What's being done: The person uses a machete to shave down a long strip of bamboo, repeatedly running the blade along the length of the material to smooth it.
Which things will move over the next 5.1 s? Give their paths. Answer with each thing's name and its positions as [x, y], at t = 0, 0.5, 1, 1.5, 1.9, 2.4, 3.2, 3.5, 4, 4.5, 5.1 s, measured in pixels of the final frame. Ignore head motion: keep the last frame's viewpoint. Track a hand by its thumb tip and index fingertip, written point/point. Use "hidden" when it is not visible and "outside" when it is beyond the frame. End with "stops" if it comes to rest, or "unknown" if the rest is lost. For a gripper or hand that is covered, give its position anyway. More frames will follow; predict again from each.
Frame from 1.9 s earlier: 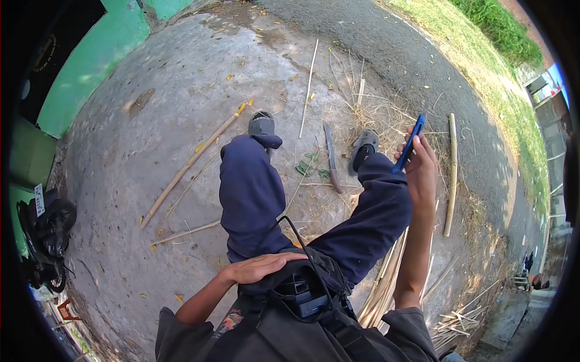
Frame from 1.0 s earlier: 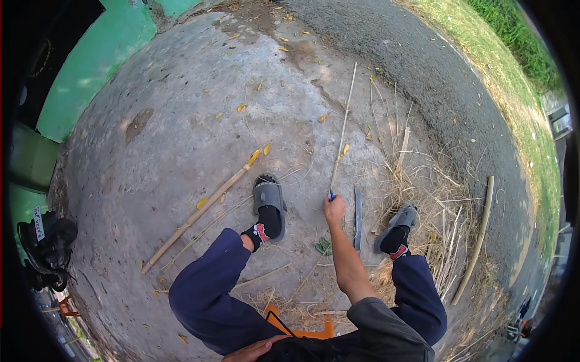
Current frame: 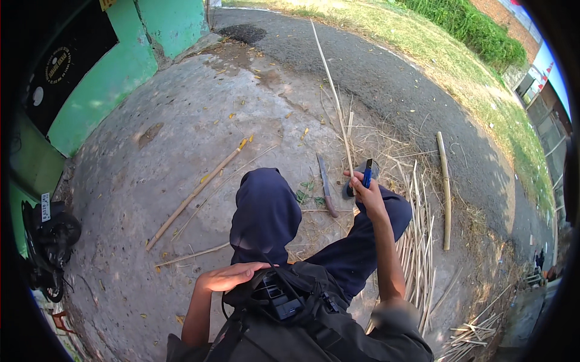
long thin bamboo strip: [337, 101] [331, 128] [312, 144] [293, 128] [279, 126] [290, 128] [279, 130] [281, 131] [282, 130] [282, 132] [260, 124]
machete: [325, 185] [325, 185] [325, 185] [325, 185] [325, 185] [328, 186] [322, 189] [321, 186] [324, 186] [347, 139] [318, 121]
blue utility knife: [366, 178] [344, 174] [325, 157] [337, 206] [322, 227] stops
left hand: [251, 272]/[274, 266] [256, 166]/[255, 159] [316, 174]/[325, 167] [291, 126]/[293, 120] [279, 123]/[278, 118] [289, 130]/[289, 121] [274, 135]/[274, 120] [277, 135]/[280, 121] [275, 136]/[281, 119] [275, 134]/[277, 124] [255, 120]/[253, 115]
right hand: [353, 178]/[346, 174] [337, 182]/[326, 178] [335, 186]/[318, 187] [333, 210]/[333, 206] [324, 234]/[325, 229] [326, 216]/[336, 208] [321, 215]/[328, 209] [318, 214]/[326, 208] [319, 207]/[323, 206] [348, 153]/[338, 163] [328, 172]/[319, 169]

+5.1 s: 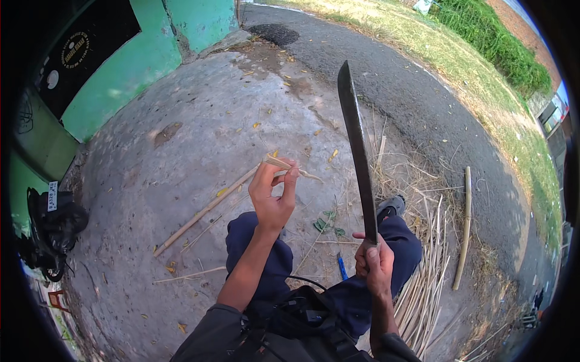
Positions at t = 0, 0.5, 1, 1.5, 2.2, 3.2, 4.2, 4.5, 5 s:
long thin bamboo strip: [296, 169] [275, 187] [289, 202] [305, 208] [308, 204] [318, 181] [313, 168] [317, 158] [334, 137]
machete: [362, 167] [353, 201] [329, 204] [315, 205] [316, 193] [325, 175] [324, 160] [316, 171] [337, 169]
left hand: [293, 170]/[291, 163] [273, 162]/[265, 148] [195, 226]/[252, 203] [216, 242]/[261, 238] [211, 220]/[251, 226] [254, 189]/[271, 124] [234, 134]/[272, 155] [259, 75]/[286, 121] [360, 112]/[328, 50]
right hand: [370, 248]/[359, 235] [346, 249]/[339, 247] [326, 256]/[325, 253] [319, 259]/[326, 255] [304, 239]/[308, 238] [307, 226]/[311, 231] [311, 212]/[317, 215] [306, 213]/[313, 221] [332, 194]/[329, 211]

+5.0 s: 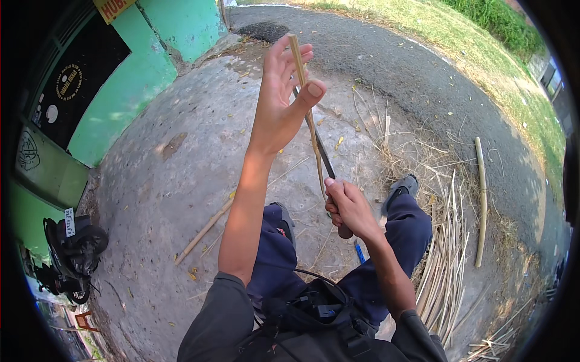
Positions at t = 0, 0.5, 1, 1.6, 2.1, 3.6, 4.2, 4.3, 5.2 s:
long thin bamboo strip: [311, 122] [291, 122] [292, 129] [295, 136] [298, 152] [286, 128] [293, 153] stops
machete: [323, 154] [315, 142] [314, 171] [330, 138] [287, 158] [307, 171] [306, 184] [306, 190] [297, 177]
left hand: [327, 92]/[293, 39] [264, 116]/[237, 57] [332, 222]/[364, 150] [291, 75]/[300, 86] [236, 112]/[255, 116] [303, 73]/[273, 46] [253, 91]/[274, 125] [255, 90]/[273, 125] [235, 91]/[258, 125]
right hand: [329, 180]/[330, 198] [321, 176]/[324, 195] [316, 183]/[318, 197] [339, 169]/[343, 191] [305, 211]/[315, 212] [311, 201]/[320, 216] [314, 201]/[314, 217] [313, 204]/[315, 220] [309, 211]/[309, 222]

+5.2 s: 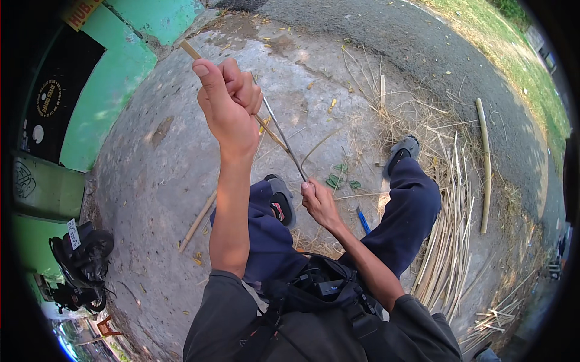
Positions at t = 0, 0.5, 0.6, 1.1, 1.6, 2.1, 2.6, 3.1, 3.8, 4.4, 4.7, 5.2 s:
long thin bamboo strip: [266, 129] [265, 138] [264, 136] [258, 138] [250, 128] [249, 125] [256, 128] [269, 128] [274, 125] [272, 125] [269, 124] [265, 124]
machete: [288, 148] [301, 173] [302, 171] [321, 198] [337, 185] [332, 150] [315, 145] [324, 98] [289, 105] [291, 129] [293, 145] [297, 156]
left hand: [187, 64]/[226, 99] [185, 66]/[220, 99] [180, 67]/[217, 99] [172, 72]/[209, 100] [189, 72]/[228, 68] [217, 67]/[221, 44] [233, 72]/[212, 37] [234, 63]/[215, 8] [236, 72]/[213, 50] [238, 70]/[214, 47] [239, 65]/[222, 47] [231, 63]/[223, 47]
right hand: [305, 184]/[307, 196] [316, 205]/[319, 216] [315, 207]/[316, 217] [326, 217]/[330, 229] [338, 208]/[336, 217] [344, 193]/[345, 204] [343, 216]/[341, 226] [359, 242]/[339, 244] [335, 245]/[325, 249] [330, 218]/[324, 236] [321, 207]/[322, 224] [319, 202]/[322, 220]

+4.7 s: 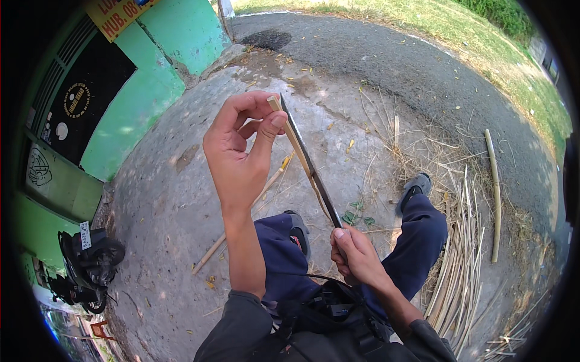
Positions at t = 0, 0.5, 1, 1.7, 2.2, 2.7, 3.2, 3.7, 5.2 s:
long thin bamboo strip: [302, 158] [299, 158] [304, 164] [298, 159] [300, 167] [295, 170] stops
machete: [315, 178] [318, 188] [316, 186] [318, 171] [304, 171] [297, 166] [294, 164] [294, 164] [316, 199]
left hand: [282, 113]/[271, 98] [277, 111]/[271, 98] [276, 112]/[270, 98] [261, 106]/[273, 99] [259, 117]/[276, 120] [246, 128]/[265, 130] [241, 129]/[260, 132] [240, 128]/[259, 130] [237, 128]/[255, 130]
right hand: [337, 231]/[337, 246] [336, 227]/[337, 244] [333, 221]/[336, 238] [328, 224]/[332, 234] [315, 216]/[327, 228] [306, 215]/[313, 223] [304, 212]/[313, 220] [302, 212]/[311, 218] [322, 231]/[330, 237]

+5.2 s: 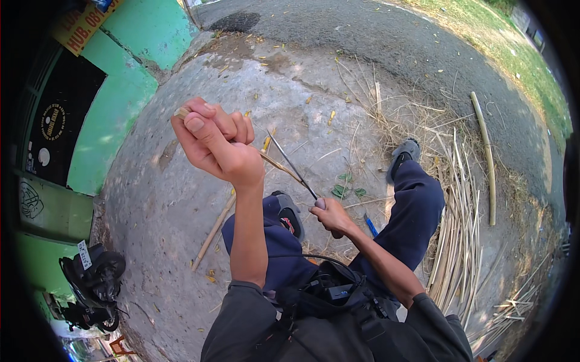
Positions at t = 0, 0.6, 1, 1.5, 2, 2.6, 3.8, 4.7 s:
long thin bamboo strip: [264, 156] [263, 160] [267, 161] [267, 160] [263, 163] [253, 164] [283, 142] [282, 136]
machete: [300, 177] [301, 185] [306, 190] [312, 192] [331, 215] [329, 213] [325, 137] [300, 150]
left hand: [188, 114]/[210, 113] [178, 117]/[200, 117] [180, 119]/[207, 116] [187, 111]/[211, 111] [182, 112]/[208, 111] [173, 115]/[198, 110] [245, 92]/[237, 55] [254, 97]/[248, 65]
right hand: [311, 210]/[321, 215] [318, 222]/[325, 225] [323, 225]/[328, 229] [322, 226]/[327, 230] [338, 241]/[343, 244] [336, 239]/[341, 242] [362, 200]/[354, 227] [327, 197]/[324, 227]

